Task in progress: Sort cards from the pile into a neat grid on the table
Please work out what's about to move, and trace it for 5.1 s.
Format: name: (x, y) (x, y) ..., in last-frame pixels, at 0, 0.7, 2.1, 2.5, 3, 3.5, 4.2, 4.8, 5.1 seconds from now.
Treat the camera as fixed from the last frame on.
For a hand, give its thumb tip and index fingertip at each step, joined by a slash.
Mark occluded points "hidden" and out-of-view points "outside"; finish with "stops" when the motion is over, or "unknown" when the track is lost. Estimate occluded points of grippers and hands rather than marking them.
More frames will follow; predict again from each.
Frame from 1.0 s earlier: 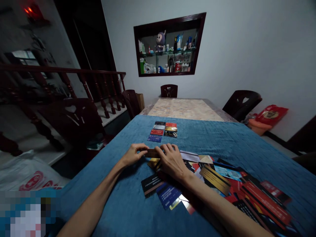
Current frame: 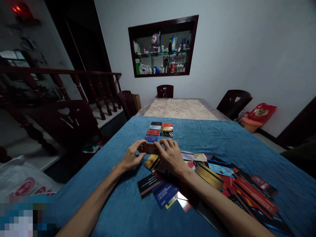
gold card: (150, 148) (158, 145) (167, 126) (168, 127) stops
left hand: (145, 153)/(147, 143) (150, 151)/(155, 138) (162, 128)/(164, 125) (163, 129)/(165, 126) (163, 130)/(164, 129) (163, 130)/(164, 130) (162, 129)/(164, 130) (162, 129)/(163, 128) (163, 132)/(164, 133)
right hand: (159, 150)/(155, 143) (166, 149)/(163, 141) (173, 129)/(172, 126) (173, 130)/(172, 127) (172, 131)/(172, 129) (173, 131)/(171, 129) (173, 131)/(171, 129) (178, 131)/(173, 130) (181, 134)/(177, 135)

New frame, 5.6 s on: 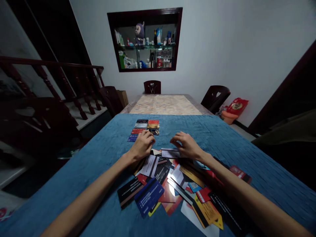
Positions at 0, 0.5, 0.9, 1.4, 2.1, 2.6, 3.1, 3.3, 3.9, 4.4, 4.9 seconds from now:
pale lavender card: (170, 153) (170, 153) (172, 154) (169, 154) (166, 152) (166, 149) (166, 149) (164, 151) stops
left hand: (153, 142)/(155, 144) (179, 169)/(182, 168) (167, 158)/(170, 155) (164, 158)/(167, 158) (158, 152)/(162, 152) (157, 152)/(162, 151) (157, 153)/(162, 151) (159, 155)/(164, 148) (158, 151)/(163, 150) (154, 150)/(157, 147) (153, 149)/(156, 147)
right hand: (173, 142)/(170, 145) (187, 159)/(187, 163) (178, 160)/(175, 157) (174, 158)/(171, 155) (175, 154)/(171, 155) (175, 151)/(173, 153) (173, 146)/(169, 146) (170, 148)/(167, 149) (170, 151)/(167, 150) (173, 150)/(169, 150) (172, 149)/(168, 145)

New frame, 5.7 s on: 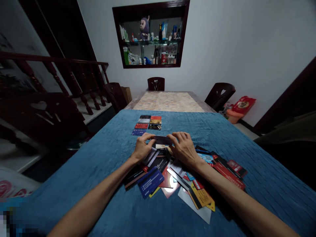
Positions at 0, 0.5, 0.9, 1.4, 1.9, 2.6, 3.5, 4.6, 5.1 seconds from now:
pale lavender card: (162, 140) (162, 139) (160, 135) (157, 134) (150, 132) (144, 122) stops
left hand: (154, 139)/(157, 138) (154, 139)/(158, 134) (151, 136)/(156, 130) (149, 138)/(154, 129) (146, 137)/(150, 127) (139, 125)/(143, 120) (139, 123)/(142, 121) (139, 123)/(142, 121) (138, 124)/(140, 123)
right hand: (171, 142)/(167, 136) (171, 141)/(167, 136) (168, 137)/(165, 132) (162, 137)/(160, 130) (158, 138)/(155, 129) (150, 126)/(148, 120) (148, 123)/(148, 121) (148, 122)/(148, 121) (150, 124)/(147, 121)

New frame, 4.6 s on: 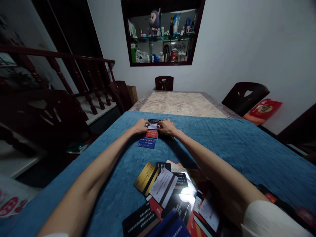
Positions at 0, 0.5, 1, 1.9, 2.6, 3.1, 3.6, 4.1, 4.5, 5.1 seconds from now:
gold card with black stripe: (147, 178) (147, 178) (147, 178) (150, 174) (148, 175) (150, 177) (153, 168) (154, 168) (154, 169) (153, 163)
left hand: (146, 128)/(150, 126) (145, 131)/(148, 129) (147, 149)/(151, 145) (153, 183)/(145, 182) (148, 184)/(146, 183) (146, 184)/(152, 183) (137, 174)/(146, 171) (140, 173)/(148, 168) (143, 170)/(148, 169) (142, 165)/(145, 162)
right hand: (158, 129)/(158, 127) (162, 132)/(157, 128) (163, 151)/(159, 149) (157, 187)/(152, 173) (160, 182)/(154, 171) (159, 177)/(154, 175) (164, 166)/(160, 166) (168, 167)/(164, 168) (168, 169)/(164, 169) (168, 168)/(160, 156)

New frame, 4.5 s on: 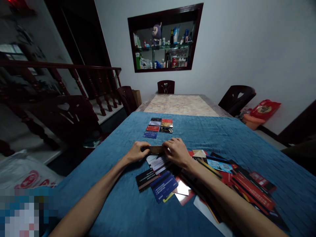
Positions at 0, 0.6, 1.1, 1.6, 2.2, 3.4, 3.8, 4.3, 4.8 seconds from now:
gold card with black stripe: (156, 149) (156, 145) (155, 145) (156, 143) (159, 142) (166, 129) (167, 124) stops
left hand: (148, 150)/(152, 150) (148, 146)/(150, 145) (147, 145)/(150, 143) (148, 145)/(151, 142) (151, 146)/(154, 137) (160, 135)/(164, 126) (162, 127)/(164, 122) (162, 126)/(164, 123) (162, 126)/(164, 125)
right hand: (166, 148)/(163, 149) (166, 148)/(160, 140) (164, 145)/(159, 140) (165, 144)/(160, 139) (168, 143)/(165, 139) (174, 135)/(171, 127) (174, 128)/(172, 125) stops

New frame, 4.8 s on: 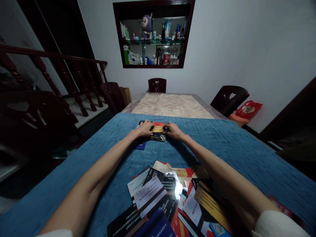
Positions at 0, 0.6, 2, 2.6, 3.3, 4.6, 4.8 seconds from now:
pale lavender card with dark stripe: (150, 196) (150, 196) (150, 196) (149, 194) (136, 175) (121, 179) (121, 179)
black card with white text: (168, 184) (168, 184) (168, 184) (160, 181) (150, 178) (155, 180) (155, 180)
left hand: (152, 132)/(154, 130) (152, 132)/(154, 131) (148, 164)/(155, 155) (150, 196)/(152, 172) (130, 170)/(137, 163) (147, 197)/(156, 191) (147, 194)/(154, 192)
right hand: (164, 133)/(163, 130) (164, 133)/(163, 130) (163, 158)/(158, 155) (158, 181)/(150, 173) (160, 181)/(157, 176) (164, 188)/(159, 181) (164, 186)/(160, 182)

